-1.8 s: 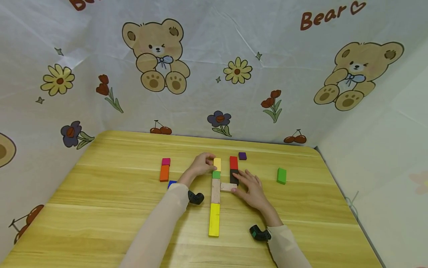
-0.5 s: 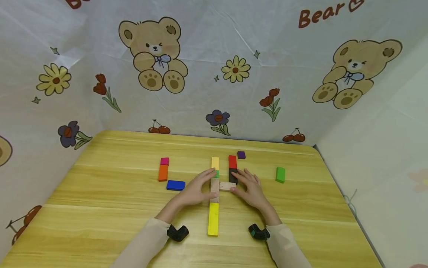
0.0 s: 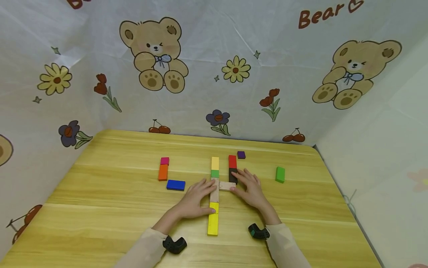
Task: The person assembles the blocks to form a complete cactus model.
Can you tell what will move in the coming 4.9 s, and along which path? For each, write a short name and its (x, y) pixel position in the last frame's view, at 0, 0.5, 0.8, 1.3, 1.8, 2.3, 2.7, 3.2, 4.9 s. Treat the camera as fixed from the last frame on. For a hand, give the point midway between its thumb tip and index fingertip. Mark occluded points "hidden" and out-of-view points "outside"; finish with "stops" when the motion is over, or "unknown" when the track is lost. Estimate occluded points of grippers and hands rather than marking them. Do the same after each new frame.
green rectangular block: (280, 174) (280, 174) (280, 174) (280, 174) (280, 174) (280, 174) (277, 161) (236, 141) (216, 150)
right hand: (234, 182) (237, 179) (265, 168) (284, 171) (285, 174) (285, 173) (282, 161) (242, 140) (219, 150)

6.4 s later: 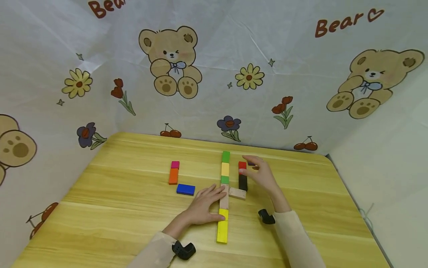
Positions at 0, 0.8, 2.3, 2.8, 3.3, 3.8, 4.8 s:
right hand: (244, 163) (247, 188) stops

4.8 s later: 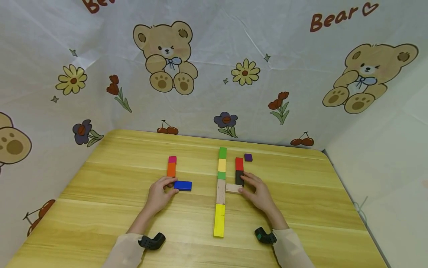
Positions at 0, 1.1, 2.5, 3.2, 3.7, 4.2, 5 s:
blue rectangular block: (183, 185) (204, 164) (211, 166) stops
left hand: (181, 186) (202, 164) (209, 165) (210, 165) (221, 178) (225, 194) (225, 196)

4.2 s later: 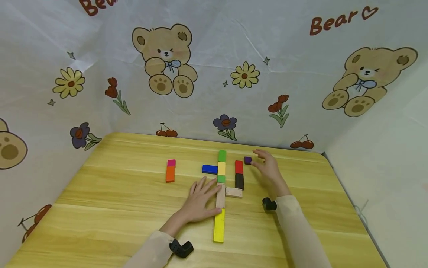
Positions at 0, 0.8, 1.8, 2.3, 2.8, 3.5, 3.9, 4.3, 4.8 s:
small purple block: (247, 160) (248, 160) (227, 142) (224, 145) stops
right hand: (255, 157) (252, 160) (231, 143) (229, 145) (227, 147) (228, 147) (228, 147) (231, 145) (240, 165)

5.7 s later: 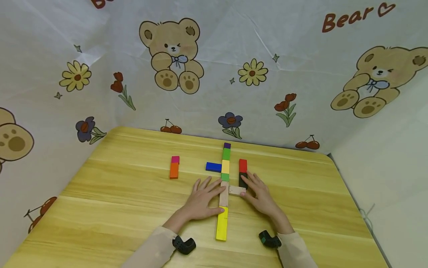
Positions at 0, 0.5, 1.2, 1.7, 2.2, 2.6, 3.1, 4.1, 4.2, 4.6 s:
orange rectangular block: (174, 170) (174, 170) (174, 170) (175, 170) (176, 172) (181, 162) (198, 150) (206, 155) stops

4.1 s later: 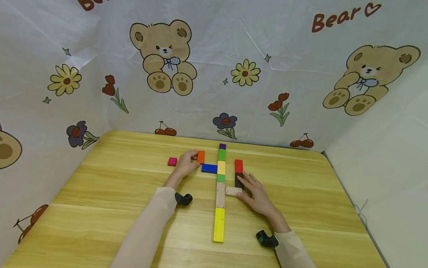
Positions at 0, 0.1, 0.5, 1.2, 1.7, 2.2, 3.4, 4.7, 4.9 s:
small pink block: (173, 162) (173, 162) (173, 162) (173, 162) (173, 162) (172, 161) (186, 170) (189, 149) (192, 144)
left hand: (202, 158) (202, 158) (202, 158) (198, 157) (168, 158) (171, 160) (179, 157) (189, 150) (192, 145)

